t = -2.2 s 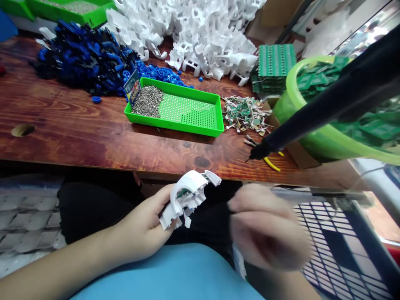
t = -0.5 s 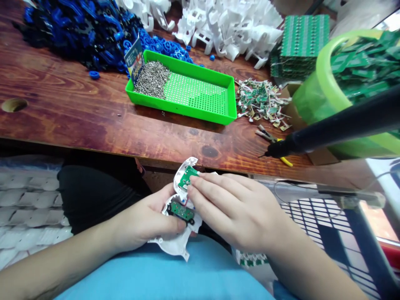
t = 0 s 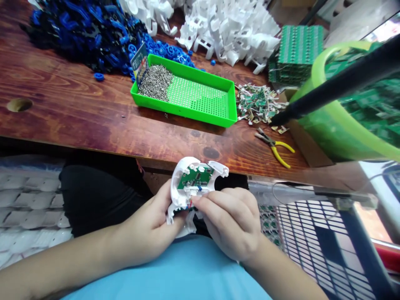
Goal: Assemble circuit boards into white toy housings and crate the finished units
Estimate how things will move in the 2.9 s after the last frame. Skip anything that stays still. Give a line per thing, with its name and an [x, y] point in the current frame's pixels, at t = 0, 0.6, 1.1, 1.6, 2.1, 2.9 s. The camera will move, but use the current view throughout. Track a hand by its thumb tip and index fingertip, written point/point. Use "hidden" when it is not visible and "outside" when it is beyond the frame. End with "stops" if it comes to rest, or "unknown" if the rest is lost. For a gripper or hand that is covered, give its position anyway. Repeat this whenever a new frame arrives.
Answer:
white toy housing with green circuit boards: [189, 193] [189, 196] [191, 195] [190, 193] [186, 197] [184, 217]
left hand: [188, 209]/[195, 178] [183, 213]/[193, 181] [177, 213]/[199, 190] [181, 215]/[192, 195] [186, 211]/[193, 184] [169, 227]/[201, 207]
right hand: [206, 208]/[196, 199] [204, 206]/[193, 199] [204, 210]/[195, 205] [206, 203]/[196, 198] [197, 196]/[192, 194] [208, 238]/[201, 175]

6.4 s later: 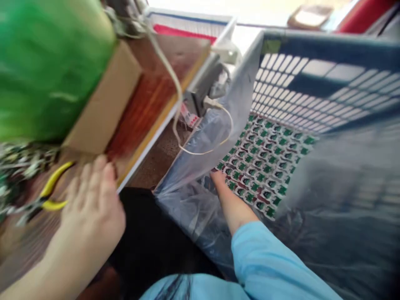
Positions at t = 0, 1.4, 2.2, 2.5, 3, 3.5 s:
right hand: [211, 167]/[215, 164] [62, 247]/[47, 244] [58, 252]/[34, 262] [57, 253]/[33, 263] [50, 258]/[30, 267] [51, 258]/[28, 269]

